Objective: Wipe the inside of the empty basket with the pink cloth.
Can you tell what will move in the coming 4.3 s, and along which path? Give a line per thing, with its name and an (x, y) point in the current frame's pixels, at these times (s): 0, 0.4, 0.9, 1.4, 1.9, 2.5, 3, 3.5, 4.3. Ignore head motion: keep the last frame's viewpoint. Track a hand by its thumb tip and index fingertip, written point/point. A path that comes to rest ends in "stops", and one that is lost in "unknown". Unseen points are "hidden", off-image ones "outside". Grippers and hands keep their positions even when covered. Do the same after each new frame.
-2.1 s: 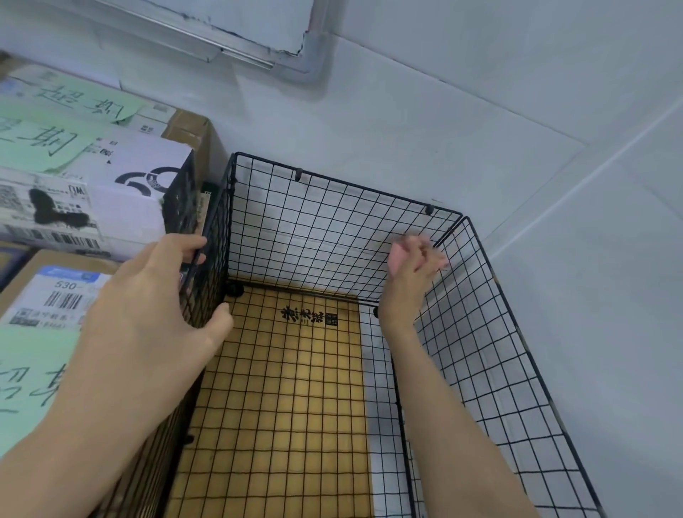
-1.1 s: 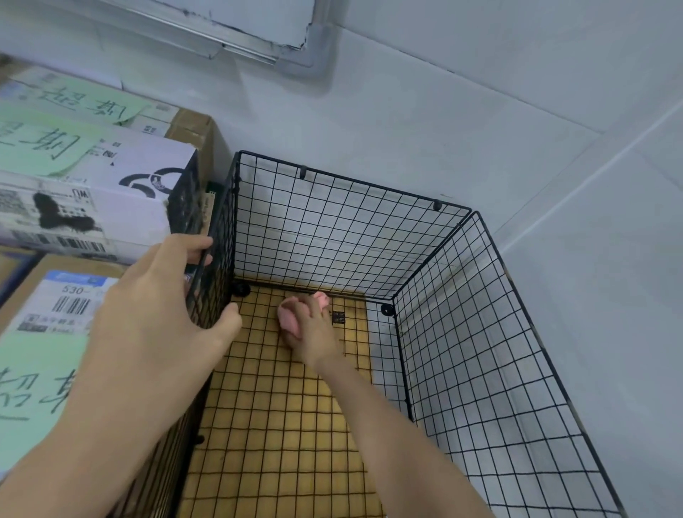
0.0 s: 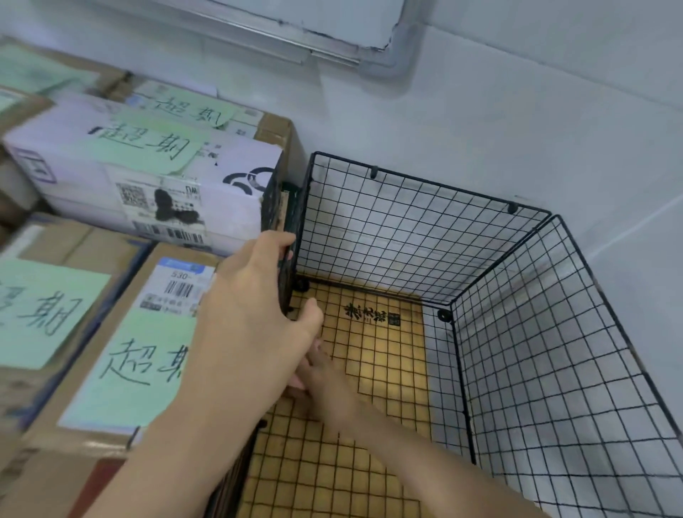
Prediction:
pink cloth: (299, 378) (314, 286) (337, 306) (359, 326) (401, 323) (396, 325) (344, 317) (420, 330) outside
left hand: (314, 300)/(297, 234) (316, 294)/(302, 231) (313, 294)/(299, 233) (311, 296)/(296, 234) (316, 295)/(301, 233) (314, 294)/(298, 232) (314, 296)/(299, 234) (313, 291)/(299, 232) (302, 285)/(285, 227)
right hand: (297, 377)/(282, 352) (308, 310)/(317, 279) (303, 323)/(297, 298) (369, 321)/(370, 292) (383, 336)/(404, 308) (393, 320)/(399, 309) (289, 321)/(292, 292) (418, 332)/(426, 306) outside

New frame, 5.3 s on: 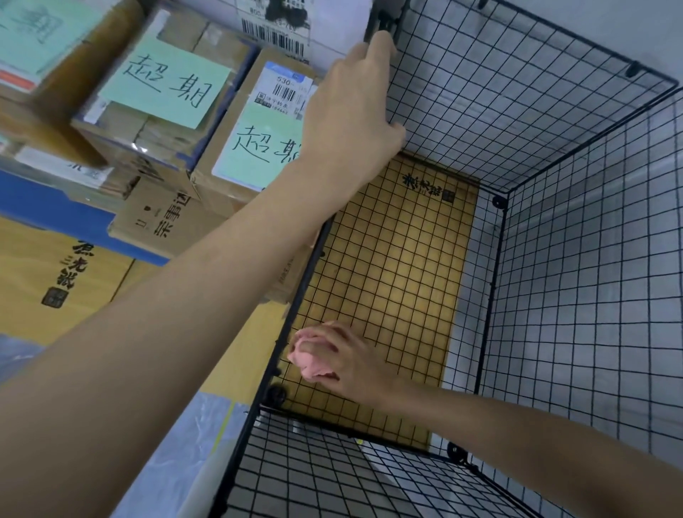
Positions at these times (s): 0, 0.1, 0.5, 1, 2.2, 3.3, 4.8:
pink cloth: (311, 359) (303, 365) (368, 322) (341, 410) (436, 358) (458, 253) outside
left hand: (390, 114)/(389, 50) (388, 114)/(388, 50) (391, 114)/(388, 47) (396, 112)/(388, 53) (391, 112)/(383, 48) (396, 113)/(388, 49) (369, 352)/(369, 282)
right hand: (306, 384)/(297, 348) (303, 388)/(290, 354) (360, 325)/(345, 313) (352, 418)/(324, 404) (431, 359)/(429, 363) (472, 275)/(473, 242) outside

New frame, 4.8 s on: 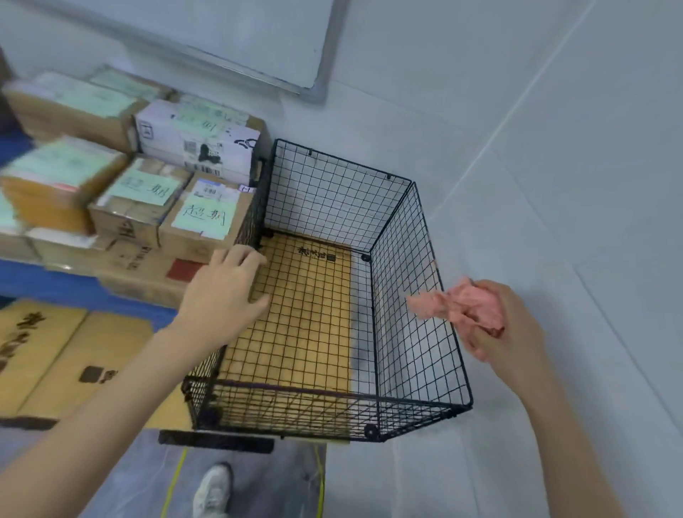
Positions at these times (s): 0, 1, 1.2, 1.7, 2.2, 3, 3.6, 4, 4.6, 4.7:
pink cloth: (466, 308) (429, 316) (430, 311) (424, 292) (439, 354) (427, 306) (429, 313) (416, 256) (415, 243) (409, 228)
left hand: (268, 295)/(264, 260) (266, 319)/(261, 289) (265, 320)/(258, 290) (262, 319)/(257, 287) (264, 314)/(257, 277) (259, 310)/(244, 263) (275, 252)/(269, 211) (277, 224)/(273, 190) stops
right hand: (453, 317)/(473, 288) (429, 309)/(422, 301) (435, 308)/(426, 291) (428, 290)/(419, 278) (438, 350)/(429, 338) (426, 306)/(418, 292) (428, 313)/(419, 301) (417, 252)/(412, 244) (417, 241)/(409, 234) (411, 226)/(404, 219)

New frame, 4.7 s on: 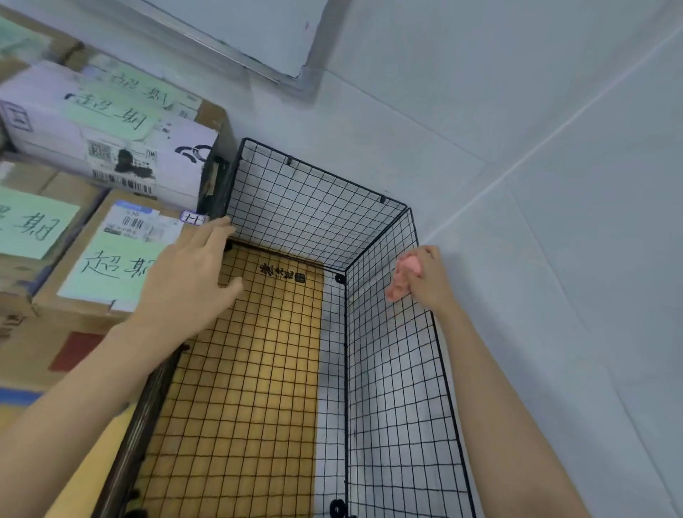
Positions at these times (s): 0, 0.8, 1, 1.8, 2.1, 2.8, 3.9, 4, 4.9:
pink cloth: (404, 273) (412, 312) (406, 294) (402, 260) (397, 223) (405, 264) (431, 417) (435, 436) (414, 325)
right hand: (407, 272)/(400, 262) (414, 310)/(400, 301) (409, 294)/(398, 284) (409, 257)/(396, 249) (402, 222)/(391, 214) (412, 263)/(398, 254) (432, 410)/(418, 401) (438, 431)/(423, 424) (414, 319)/(406, 314)

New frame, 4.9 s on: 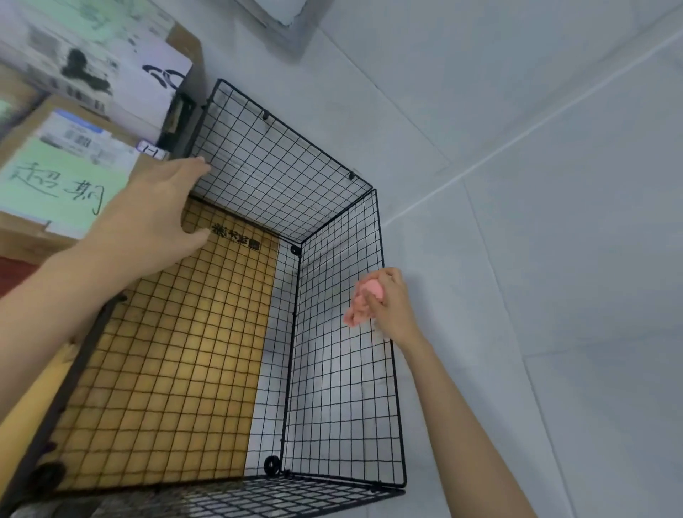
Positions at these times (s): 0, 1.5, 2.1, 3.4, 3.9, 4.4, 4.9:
pink cloth: (366, 298) (334, 229) (328, 237) (330, 267) (346, 246) (299, 362) (305, 357)
left hand: (208, 232)/(208, 160) (216, 229)/(211, 169) (217, 224)/(211, 175) (212, 219)/(212, 185) (215, 226)/(214, 197) (217, 227)/(213, 192) (215, 231)/(211, 201)
right hand: (366, 292)/(360, 287) (316, 251)/(304, 230) (317, 261)/(305, 244) (333, 289)/(325, 279) (357, 254)/(354, 240) (307, 357)/(304, 344) (326, 358)/(315, 348)

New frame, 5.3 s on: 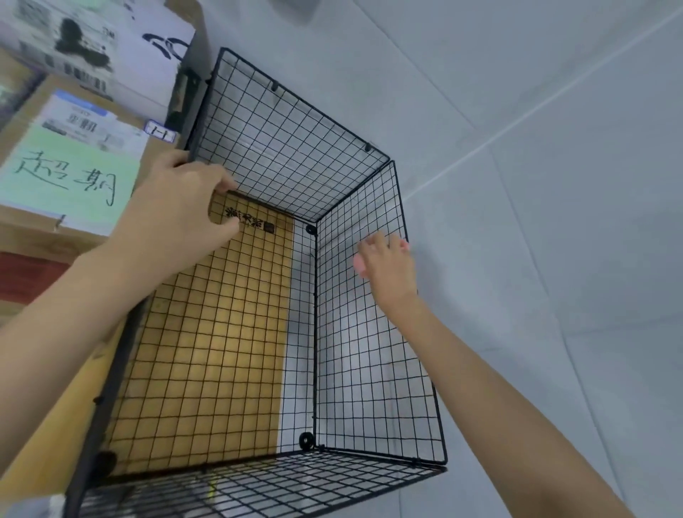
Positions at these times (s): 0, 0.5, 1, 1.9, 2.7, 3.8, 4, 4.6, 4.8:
pink cloth: (362, 263) (333, 301) (306, 422) (347, 342) (387, 402) (370, 204) (334, 266) (341, 245) (326, 227)
left hand: (236, 217)/(229, 181) (236, 212)/(227, 179) (230, 211)/(221, 182) (230, 207)/(223, 176) (230, 202)/(227, 173) (238, 207)/(233, 177) stops
right hand: (373, 271)/(367, 248) (353, 306)/(335, 280) (311, 427)/(301, 402) (352, 342)/(333, 327) (397, 407)/(360, 384) (374, 205)/(373, 179) (342, 263)/(329, 252) (354, 243)/(338, 231) (337, 225)/(322, 222)

